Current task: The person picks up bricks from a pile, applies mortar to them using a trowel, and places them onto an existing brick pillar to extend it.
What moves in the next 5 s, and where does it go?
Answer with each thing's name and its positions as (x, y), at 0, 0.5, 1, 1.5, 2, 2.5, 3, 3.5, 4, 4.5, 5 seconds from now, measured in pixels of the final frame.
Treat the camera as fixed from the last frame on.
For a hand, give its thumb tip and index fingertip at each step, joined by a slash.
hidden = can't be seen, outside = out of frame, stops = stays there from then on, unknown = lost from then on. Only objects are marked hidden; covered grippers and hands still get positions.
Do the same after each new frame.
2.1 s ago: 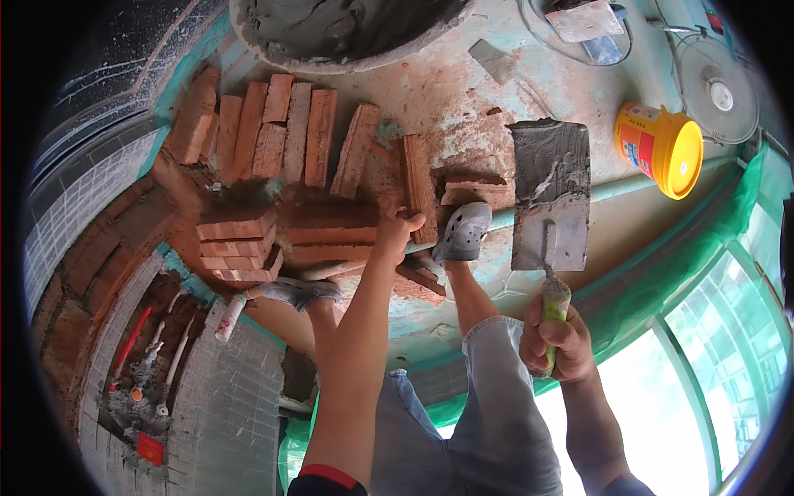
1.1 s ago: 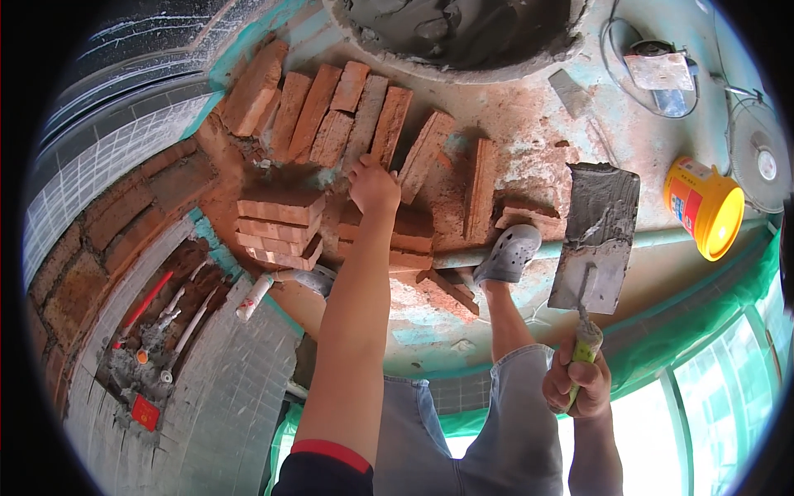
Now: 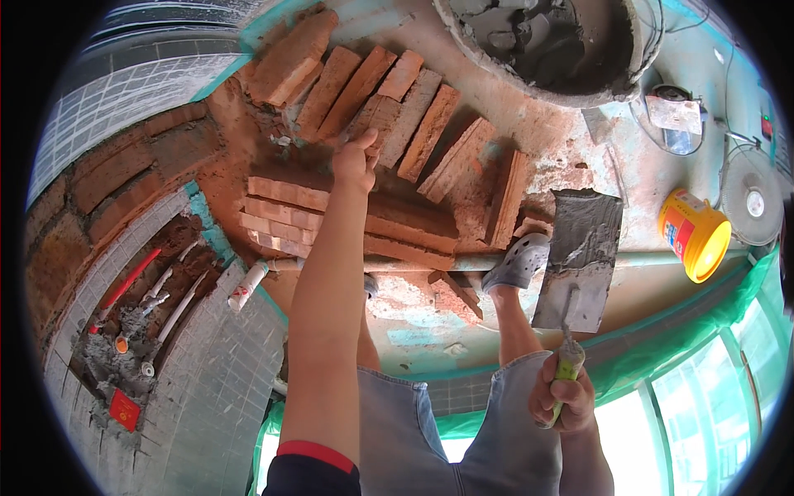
square trowel with green handle: (576, 288) (529, 301) (521, 302) (581, 257) (611, 47) (548, 45) (579, 76) hidden hidden hidden hidden
long red brick: (357, 93) (357, 93) (357, 93) (331, 117) (366, 292) (344, 277) (295, 358) hidden hidden hidden hidden
left hand: (372, 133)/(366, 133) (365, 145)/(365, 144) (334, 143)/(324, 118) (301, 143)/(295, 143) (329, 284)/(383, 281) (311, 283)/(356, 266) (254, 370)/(297, 315) unknown
right hand: (557, 387)/(552, 376) (512, 405)/(508, 391) (500, 396)/(496, 386) (539, 372)/(532, 365) (636, 121)/(644, 123) (594, 98)/(599, 90) (615, 184)/(607, 177) unknown

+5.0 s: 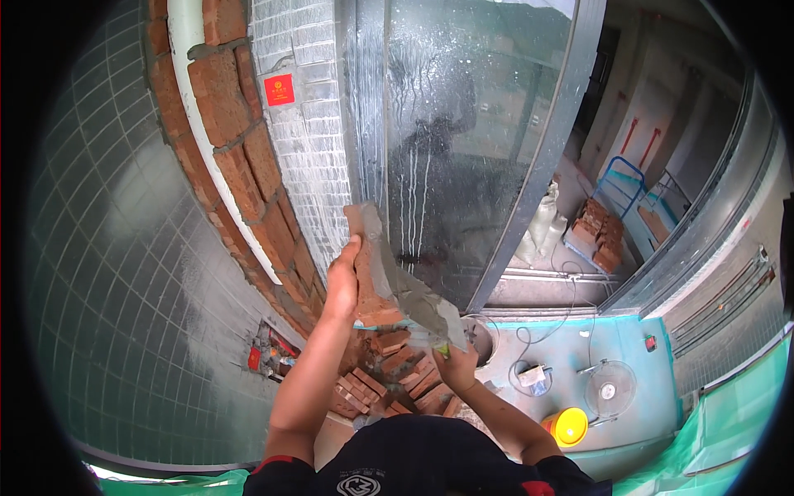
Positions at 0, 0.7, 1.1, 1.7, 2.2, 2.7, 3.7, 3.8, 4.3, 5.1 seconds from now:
square trowel with green handle: (431, 312) (382, 342) (381, 265) (302, 179) (269, 144) (375, 256) (390, 301) (389, 294) (379, 296) (372, 301)
long red brick: (372, 264) (311, 247) (291, 272) (225, 245) (169, 157) outside (193, 10) stops
left hand: (353, 236)/(372, 241) (289, 227)/(303, 234) (263, 247)/(285, 247) (190, 256)/(221, 234) (156, 161)/(153, 147) outside/(160, 1) (202, 0)/(183, 11) (204, 0)/(184, 11) (206, 1)/(191, 11) (208, 4)/(192, 13)
right hand: (435, 350)/(443, 343) (430, 387)/(420, 390) (389, 316)/(386, 312) (302, 241)/(291, 238) (242, 186)/(247, 189) (333, 309)/(345, 291) (353, 339)/(362, 326) (350, 339)/(357, 327) (341, 338)/(346, 328) (339, 342)/(346, 332)

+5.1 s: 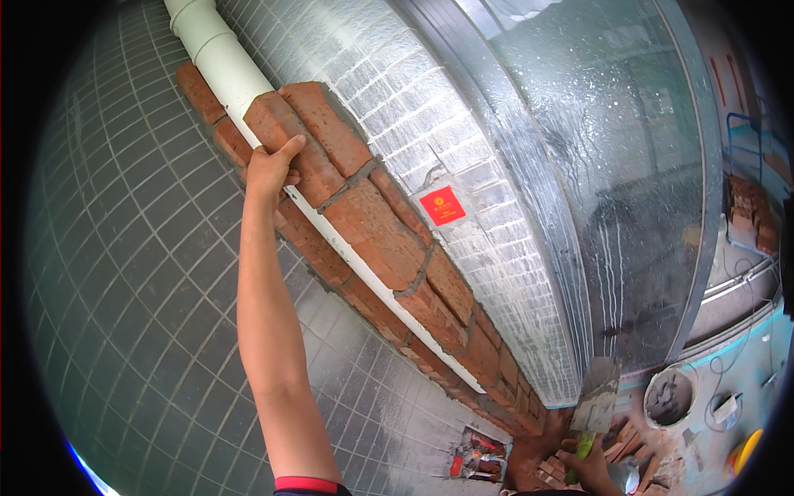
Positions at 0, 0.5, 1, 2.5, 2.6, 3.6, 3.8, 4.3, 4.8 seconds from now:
square trowel with green handle: (595, 404) (584, 412) (581, 416) (320, 206) (319, 207) (397, 225) (405, 206) (354, 127) (359, 147)
left hand: (303, 137)/(289, 150) (281, 147)/(283, 154) (280, 143)/(288, 157) (276, 178)/(255, 141) (275, 179)/(254, 141) (278, 180)/(247, 139) (287, 176)/(260, 123) stops
right hand: (564, 455)/(569, 441) (547, 462)/(553, 452) (544, 470)/(553, 459) (361, 282)/(368, 241) (360, 282)/(367, 242) (407, 303)/(418, 277) (419, 285)/(431, 258) (384, 195)/(393, 168) (404, 212)/(405, 187)

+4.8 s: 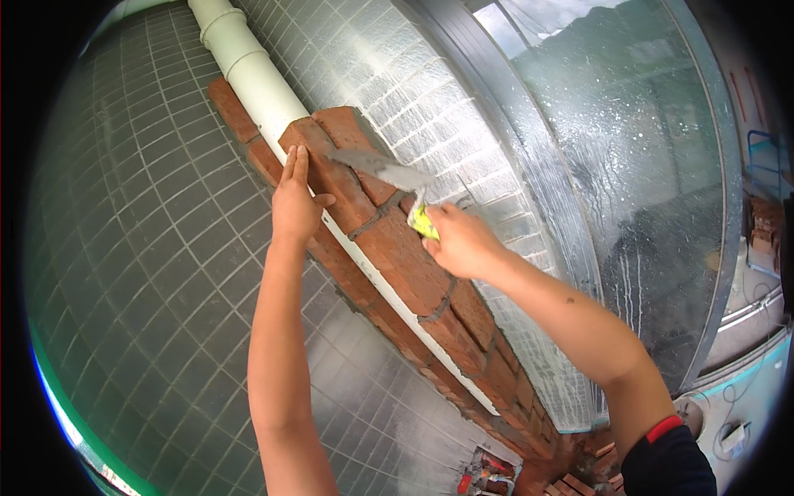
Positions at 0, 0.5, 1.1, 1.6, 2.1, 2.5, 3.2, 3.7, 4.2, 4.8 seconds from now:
square trowel with green handle: (391, 177) (558, 374) (696, 489) (690, 451) (683, 429) (673, 434) (567, 392) (405, 106) (357, 97) (373, 114)
left hand: (325, 200)/(301, 147) (311, 196)/(300, 148) (297, 179)/(300, 155) outside/(524, 489) outside outside (535, 491)/(532, 490) (350, 293)/(333, 269) (338, 229)/(330, 186) (334, 228)/(327, 183)
right hand: (432, 243)/(434, 218) (574, 425)/(578, 405) outside (678, 476)/(683, 472) (682, 440)/(683, 439) (679, 450)/(677, 450) (610, 426)/(597, 422) (427, 172)/(434, 175) (376, 146)/(383, 132) (434, 159)/(422, 140)

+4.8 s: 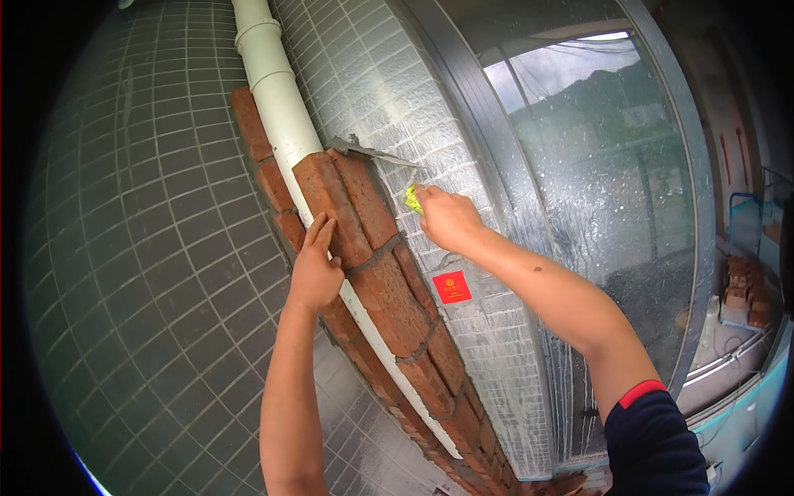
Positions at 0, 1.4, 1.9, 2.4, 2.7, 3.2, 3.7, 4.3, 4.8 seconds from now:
square trowel with green handle: (385, 161) (636, 492) (649, 478) (640, 473) (595, 480) (426, 208) (353, 159) (406, 200) outside
left hand: (330, 262)/(331, 218) (390, 354)/(377, 336) outside outside outside (330, 317)/(327, 283) (324, 261)/(331, 209) (323, 267)/(330, 214) (458, 443)/(463, 429)
right hand: (432, 213)/(424, 193) outside (641, 488)/(641, 489) (645, 488)/(645, 484) (606, 492)/(600, 494) (434, 284)/(433, 273) (380, 216)/(384, 195) (441, 270)/(441, 239) outside

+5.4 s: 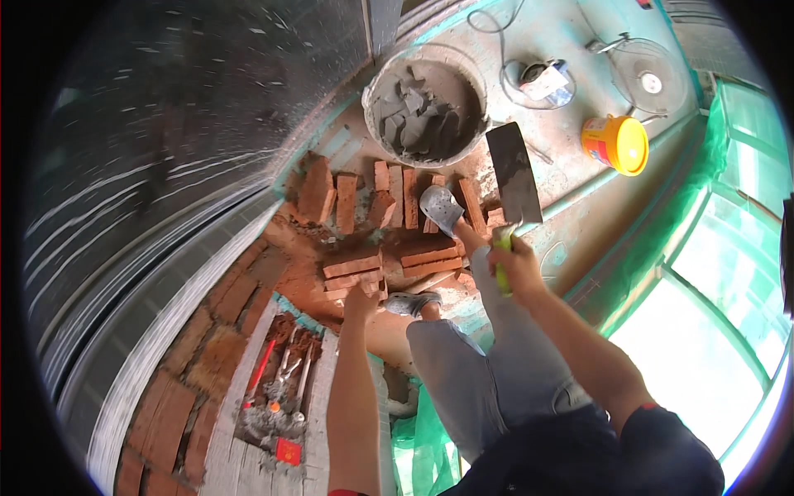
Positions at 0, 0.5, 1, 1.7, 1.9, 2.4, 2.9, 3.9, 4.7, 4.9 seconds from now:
square trowel with green handle: (514, 188) (485, 203) (480, 210) (481, 213) (473, 212) (414, 270) (282, 428) outside (295, 458) (357, 299)
cracked two-piece red brick: (382, 197) (384, 189) (380, 194) (371, 187) (369, 204) (352, 306) outside outside outside (358, 491)
left hand: (379, 293)/(369, 281) (393, 214)/(372, 197) (379, 202)/(370, 202) (378, 184)/(361, 190) (366, 195)/(348, 199) (339, 306)/(341, 285) outside outside outside (394, 479)/(329, 443)
right hand: (491, 252)/(491, 243) (456, 266)/(459, 260) (455, 276)/(457, 268) (457, 279)/(458, 273) (451, 278)/(454, 274) (397, 341)/(399, 313) (367, 491)/(327, 458) outside (407, 485)/(376, 471) (391, 353)/(389, 345)

